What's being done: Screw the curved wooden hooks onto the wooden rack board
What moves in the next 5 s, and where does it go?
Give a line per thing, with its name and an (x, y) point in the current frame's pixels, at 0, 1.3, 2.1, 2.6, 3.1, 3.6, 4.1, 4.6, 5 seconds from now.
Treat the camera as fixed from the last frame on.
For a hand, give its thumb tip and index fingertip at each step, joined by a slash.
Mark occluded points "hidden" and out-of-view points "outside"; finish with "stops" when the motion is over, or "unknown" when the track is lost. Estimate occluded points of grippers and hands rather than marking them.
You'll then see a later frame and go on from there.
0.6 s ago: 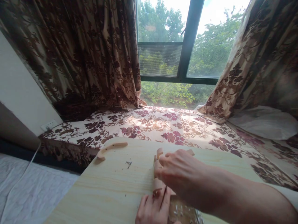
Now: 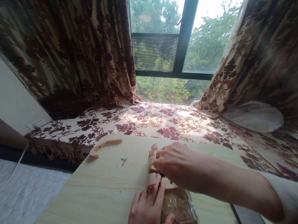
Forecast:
screwdriver with black and red handle: (162, 174) (163, 174) hidden hidden (162, 169) (163, 162) (165, 164) stops
left hand: (172, 211)/(164, 184) (166, 209)/(165, 184) unknown
right hand: (162, 170)/(165, 176) (168, 168)/(171, 175) (164, 171)/(167, 176) (164, 172)/(167, 174) (161, 171)/(165, 169) (163, 166)/(165, 165) (167, 168)/(167, 168) (168, 170)/(170, 172) (164, 170)/(159, 168)

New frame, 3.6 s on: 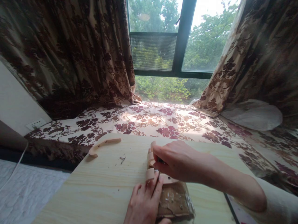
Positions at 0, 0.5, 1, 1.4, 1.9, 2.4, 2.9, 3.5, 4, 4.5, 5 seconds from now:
left hand: (165, 213)/(161, 177) (162, 211)/(161, 178) (160, 210)/(161, 180) (159, 209)/(162, 179) (151, 192)/(162, 176) unknown
right hand: (159, 165)/(161, 164) (163, 166)/(164, 166) (164, 168)/(167, 170) (161, 169)/(156, 167) (159, 158)/(160, 156) (159, 157)/(163, 158) (158, 158)/(163, 161) (158, 157)/(162, 159) (161, 160)/(160, 159) (162, 162)/(160, 160) (160, 163)/(161, 163)

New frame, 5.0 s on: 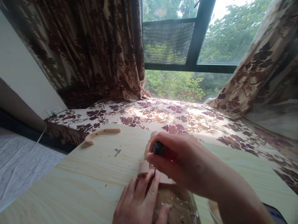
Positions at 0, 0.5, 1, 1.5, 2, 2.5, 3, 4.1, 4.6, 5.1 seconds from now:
screwdriver with black and red handle: (157, 156) (156, 154) (155, 154) (157, 155) (157, 157) (158, 160) (154, 159) (165, 146) (165, 148) (166, 149)
right hand: (152, 160)/(154, 160) (151, 156)/(160, 160) (149, 157)/(157, 159) (150, 156)/(158, 158) (152, 161)/(154, 160) (153, 162)/(154, 163) (150, 165)/(157, 169) (163, 143)/(162, 148) (165, 149)/(167, 155) (165, 149)/(167, 155)

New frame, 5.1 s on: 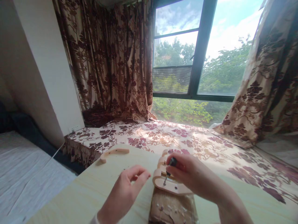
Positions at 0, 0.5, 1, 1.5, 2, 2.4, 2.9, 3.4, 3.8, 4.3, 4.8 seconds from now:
screwdriver with black and red handle: (170, 169) (171, 167) (170, 164) (169, 165) (170, 162) stops
left hand: (149, 170)/(150, 179) (157, 149)/(158, 157) unknown
right hand: (169, 169)/(171, 173) (170, 167)/(171, 171) (170, 167)/(171, 170) (167, 167)/(170, 171) (167, 163)/(172, 166) (166, 164)/(167, 166) (165, 159)/(169, 161) (164, 159)/(167, 162) (165, 158)/(167, 160) (166, 159)/(167, 160) (167, 160)/(168, 161)

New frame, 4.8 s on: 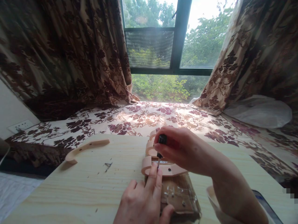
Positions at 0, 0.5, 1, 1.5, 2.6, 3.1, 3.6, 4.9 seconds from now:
screwdriver with black and red handle: (161, 149) (160, 147) outside hidden outside outside outside outside
left hand: (164, 197)/(159, 170) (164, 203)/(166, 170) outside outside outside outside outside outside
right hand: (157, 148)/(157, 148) (155, 142)/(164, 144) unknown

